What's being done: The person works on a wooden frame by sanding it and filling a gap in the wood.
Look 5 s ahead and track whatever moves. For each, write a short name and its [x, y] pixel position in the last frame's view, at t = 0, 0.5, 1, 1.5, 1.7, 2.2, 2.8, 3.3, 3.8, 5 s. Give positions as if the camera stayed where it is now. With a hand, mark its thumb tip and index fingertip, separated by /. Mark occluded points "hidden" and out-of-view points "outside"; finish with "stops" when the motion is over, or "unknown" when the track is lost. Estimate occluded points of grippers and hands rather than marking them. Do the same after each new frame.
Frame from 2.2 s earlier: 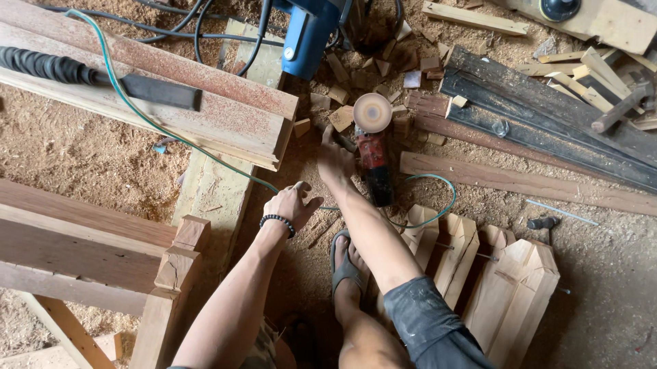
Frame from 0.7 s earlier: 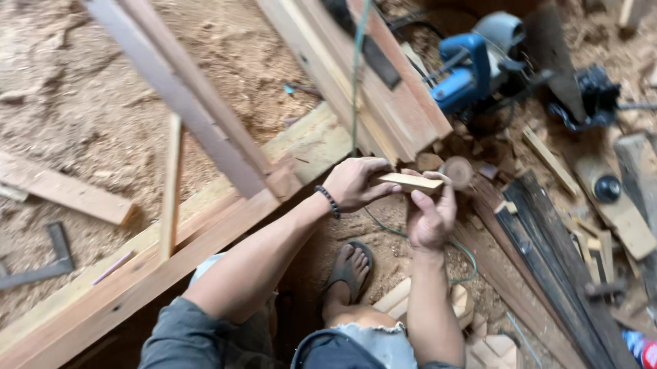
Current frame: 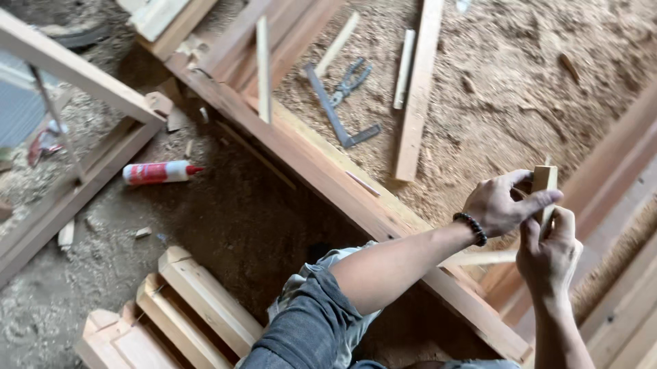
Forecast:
small wood block with dark face: [544, 197] [535, 163] outside outside outside stops
left hand: [557, 195]/[540, 192] [517, 172]/[520, 150] outside outside outside outside outside outside outside outside
right hand: [535, 219]/[544, 226] [511, 185]/[529, 174] outside outside outside outside outside outside outside outside

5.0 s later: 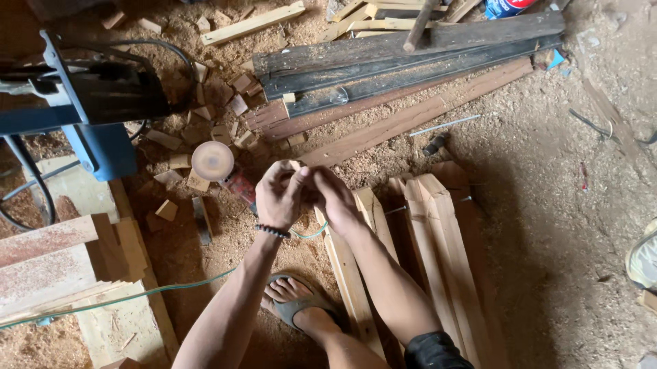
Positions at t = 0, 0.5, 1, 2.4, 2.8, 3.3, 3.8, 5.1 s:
short flat wood sliver: hidden [321, 171] [325, 103] [313, 52] [295, 33] [223, 80] outside outside
small white super glue bottle: hidden hidden hidden outside [352, 13] [270, 68] outside outside
left hand: [310, 169]/[303, 171] [314, 151]/[315, 161] [317, 76]/[311, 69] [311, 38]/[310, 42] [306, 29]/[298, 29] [216, 93]/[208, 77] outside outside
right hand: [316, 173]/[303, 172] [317, 173]/[314, 185] [322, 108]/[321, 95] outside [345, 35]/[363, 27] [241, 67]/[243, 64] outside outside

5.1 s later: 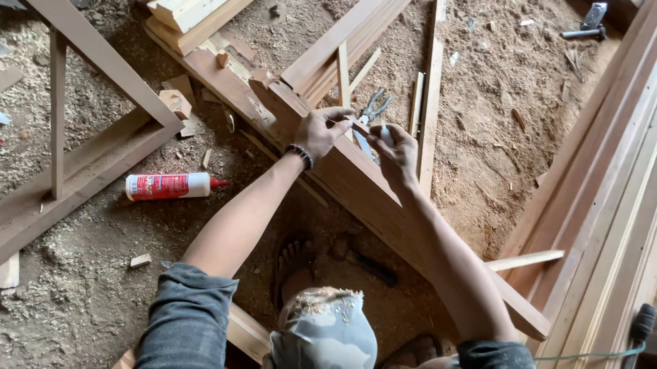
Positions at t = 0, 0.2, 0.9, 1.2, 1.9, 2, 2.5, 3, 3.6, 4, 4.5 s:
short flat wood sliver: [358, 126] [321, 104] [290, 84] [292, 85] [307, 110] [311, 117] [330, 133] [313, 100] [295, 65] [290, 76] [291, 68]
small white super glue bottle: [386, 134] [345, 113] [314, 91] [313, 92] [335, 122] [338, 132] [360, 137] [294, 59] [318, 77] [312, 86] [321, 83]
left hand: [355, 124]/[355, 112] [316, 95]/[313, 90] [280, 70]/[279, 73] [285, 78]/[281, 75] [297, 101]/[293, 104] [302, 105]/[298, 105] [324, 121]/[321, 116] [275, 39]/[269, 39] [285, 63]/[285, 53] [288, 71]/[287, 67] [282, 62]/[284, 50]
right hand: [365, 134]/[372, 130] [325, 114]/[333, 109] [301, 86]/[303, 88] [304, 92]/[304, 92] [319, 120]/[322, 116] [321, 129]/[325, 126] [341, 140]/[346, 136] [275, 60]/[282, 56] [299, 73]/[305, 70] [297, 82]/[303, 80] [301, 77]/[306, 75]

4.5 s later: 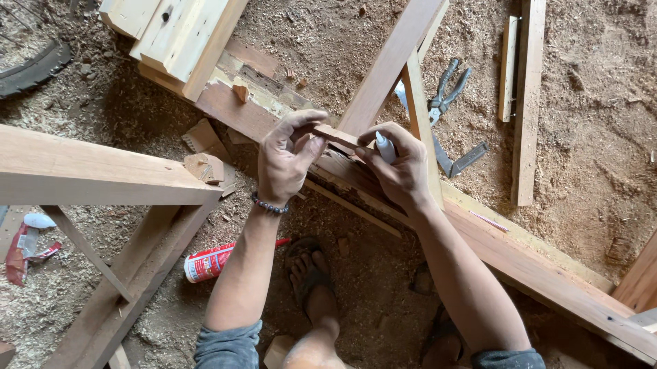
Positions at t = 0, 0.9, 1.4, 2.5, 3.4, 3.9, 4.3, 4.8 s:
small white super glue bottle: [385, 148] [369, 156] [362, 157] [393, 244] [354, 212] [349, 211] [347, 216] [307, 186]
long thin wood strip: [352, 207] [352, 207] [352, 207] [352, 207] [352, 207] [334, 197] [337, 217] [332, 222]
left hand: [324, 133]/[323, 114] [327, 137]/[319, 126] [330, 144]/[321, 134] [385, 249]/[384, 244] [356, 215]/[359, 205] [354, 213]/[356, 205] [353, 217]/[354, 206] [310, 184]/[311, 176]
right hand: [354, 145]/[361, 138] [345, 159]/[350, 154] [346, 157]/[351, 151] [390, 247]/[397, 227] [358, 245]/[351, 226] [370, 237]/[365, 214] [372, 231]/[364, 218] [364, 237]/[363, 230]

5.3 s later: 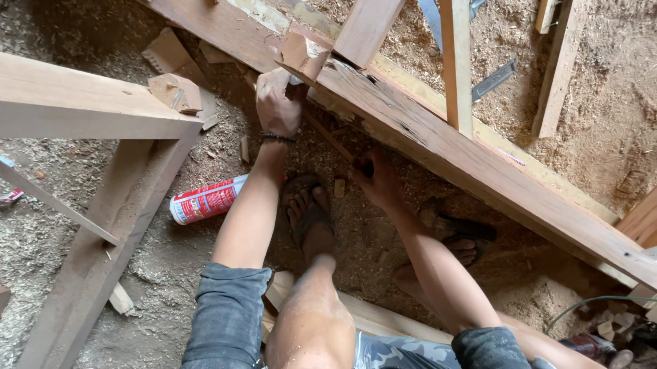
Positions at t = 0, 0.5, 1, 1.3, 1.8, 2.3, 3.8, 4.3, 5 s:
short flat wood sliver: hidden hidden [326, 187] [330, 194] [331, 184] [360, 149] [326, 55] [338, 56] [333, 54]
long thin wood strip: [323, 131] [321, 130] [348, 148] stops
left hand: [299, 81]/[292, 77] [303, 83]/[282, 69] [296, 163]/[312, 156] [317, 205]/[308, 218] [324, 194]/[308, 197] [360, 188]/[341, 185] [303, 67]/[306, 46] [321, 65]/[316, 40] [322, 64]/[316, 42]
right hand: [352, 169]/[363, 158] [358, 164]/[357, 165] [343, 174]/[345, 167] [336, 198]/[341, 165] [344, 194]/[351, 189] [374, 145]/[377, 141] [356, 50]/[366, 63] [352, 59]/[345, 63] [359, 46]/[350, 63]

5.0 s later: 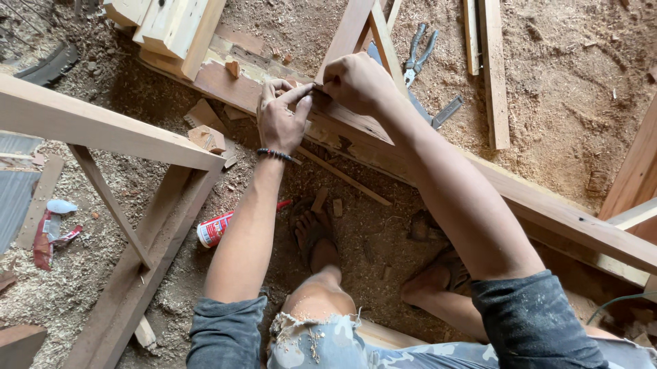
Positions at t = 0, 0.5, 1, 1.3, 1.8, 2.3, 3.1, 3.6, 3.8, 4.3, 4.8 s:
short flat wood sliver: [317, 88] [347, 107] [429, 127] [438, 136] [465, 140] [426, 135] [329, 95] [326, 91] [319, 87] [325, 91] [324, 94]
left hand: [311, 95]/[306, 84] [339, 115]/[342, 106] [419, 133]/[428, 138] [431, 143]/[435, 148] [457, 148]/[453, 149] [430, 130]/[435, 126] [319, 93]/[324, 92] [320, 89]/[328, 82] [296, 72]/[304, 66] [314, 82]/[310, 86] [314, 83]/[307, 89]
right hand: [333, 80]/[329, 91] [356, 119]/[354, 111] [431, 139]/[430, 132] [439, 149]/[442, 144] [463, 152]/[467, 153] [500, 149]/[492, 145] [356, 83]/[358, 80] [353, 93]/[349, 81] [335, 94]/[336, 90] [332, 93]/[340, 92] [343, 84]/[344, 91]

